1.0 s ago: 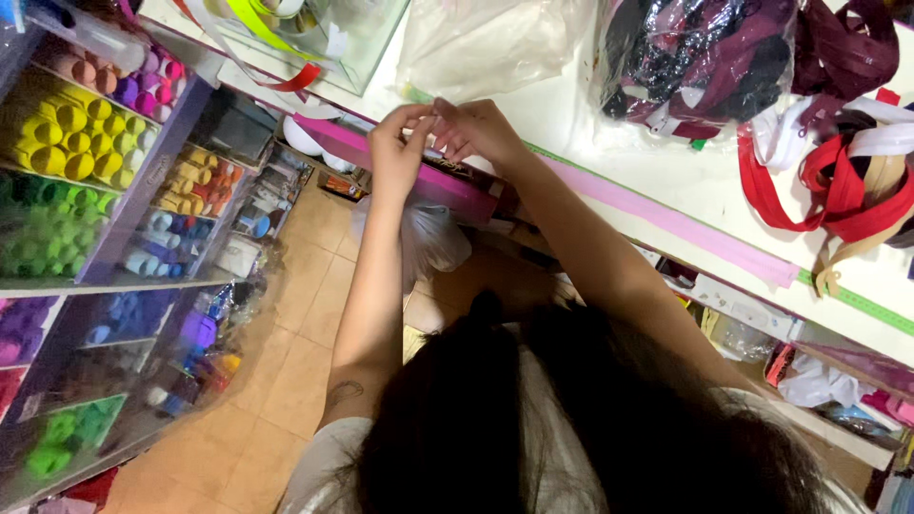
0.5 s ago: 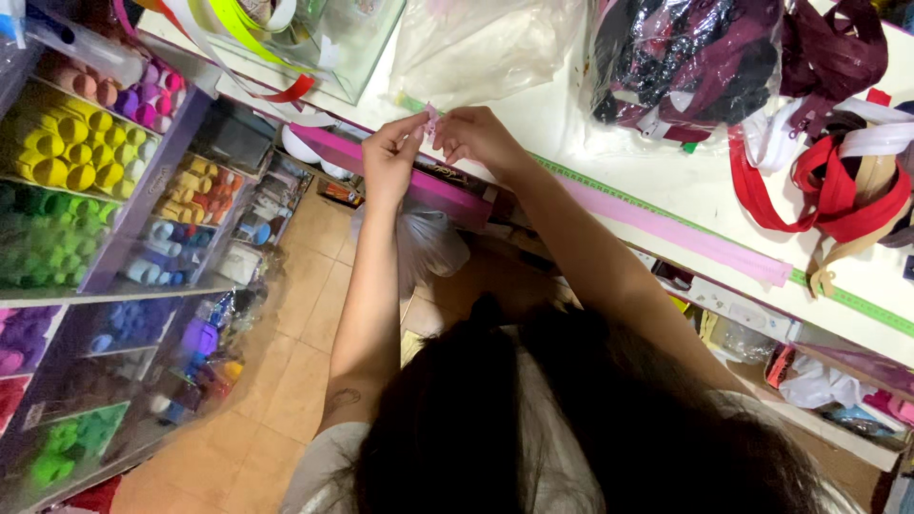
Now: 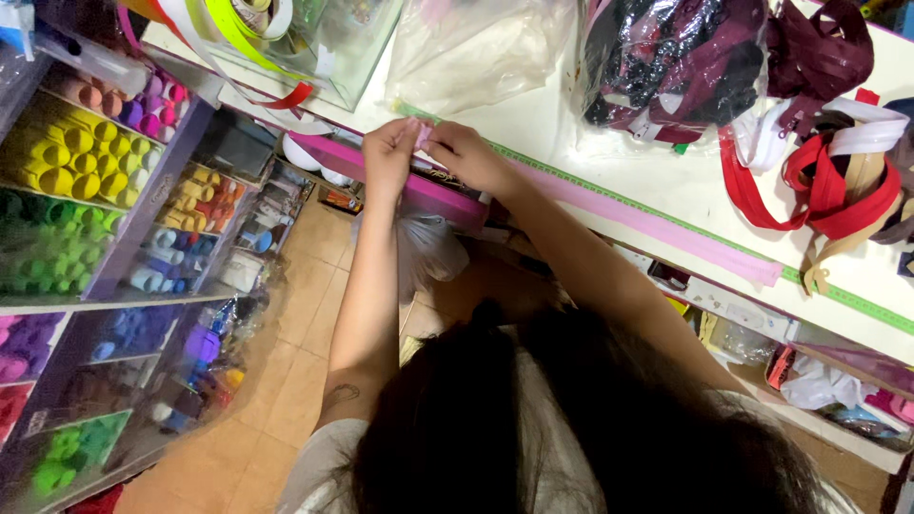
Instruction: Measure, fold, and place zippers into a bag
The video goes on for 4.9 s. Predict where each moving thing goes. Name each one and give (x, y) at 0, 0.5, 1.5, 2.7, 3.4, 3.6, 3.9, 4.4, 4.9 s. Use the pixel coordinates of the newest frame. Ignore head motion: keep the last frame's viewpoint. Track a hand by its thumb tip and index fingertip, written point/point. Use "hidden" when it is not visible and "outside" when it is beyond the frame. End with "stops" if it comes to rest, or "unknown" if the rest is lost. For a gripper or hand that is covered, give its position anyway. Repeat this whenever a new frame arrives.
pink zipper: (600, 204) (544, 189) (519, 178) (554, 196) (564, 185) (569, 196) (573, 196) (565, 193) (563, 187)
left hand: (419, 120)/(424, 115) (387, 112)/(392, 113) (592, 216)/(590, 204) (389, 140)/(396, 131) (414, 121)/(405, 120) (407, 126)/(400, 119) (406, 121)/(401, 118) (399, 126)/(400, 120) (409, 129)/(404, 119)
right hand: (425, 142)/(428, 147) (532, 185)/(539, 186) (645, 211)/(646, 219) (696, 267)/(697, 264) (719, 272)/(718, 265) (748, 269)/(744, 261) (751, 264)/(748, 259) (744, 293)/(753, 276) (735, 275)/(742, 262)

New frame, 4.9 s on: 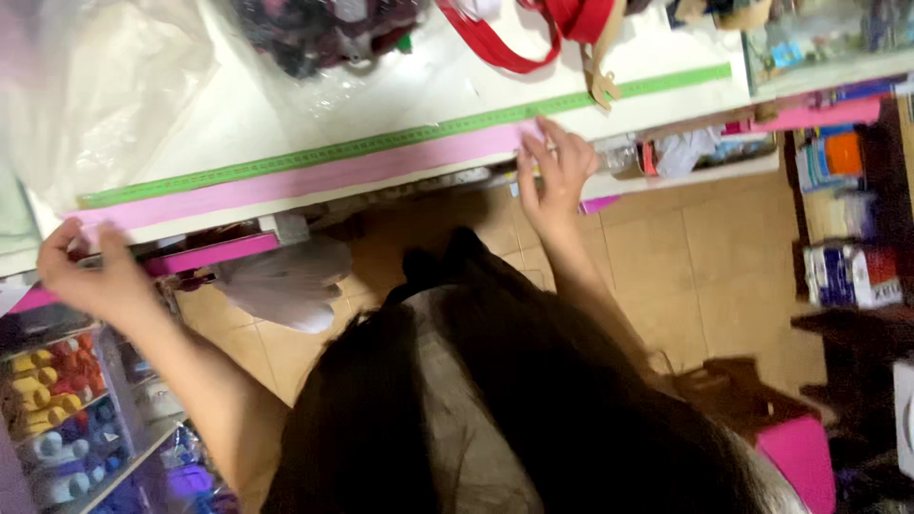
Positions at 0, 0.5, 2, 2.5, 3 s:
pink zipper: (307, 180) (326, 185) (196, 199) (125, 135) outside
clear plastic bag with white label: (114, 86) (114, 86) (114, 86) (61, 5) outside
left hand: (105, 227)/(83, 225) (265, 220)/(261, 214) (219, 197)/(168, 180) (54, 174)/(10, 156) (7, 205)/outside
right hand: (519, 154)/(515, 137) (353, 197)/(343, 180) (249, 221)/(247, 218) (131, 136)/(129, 120) outside

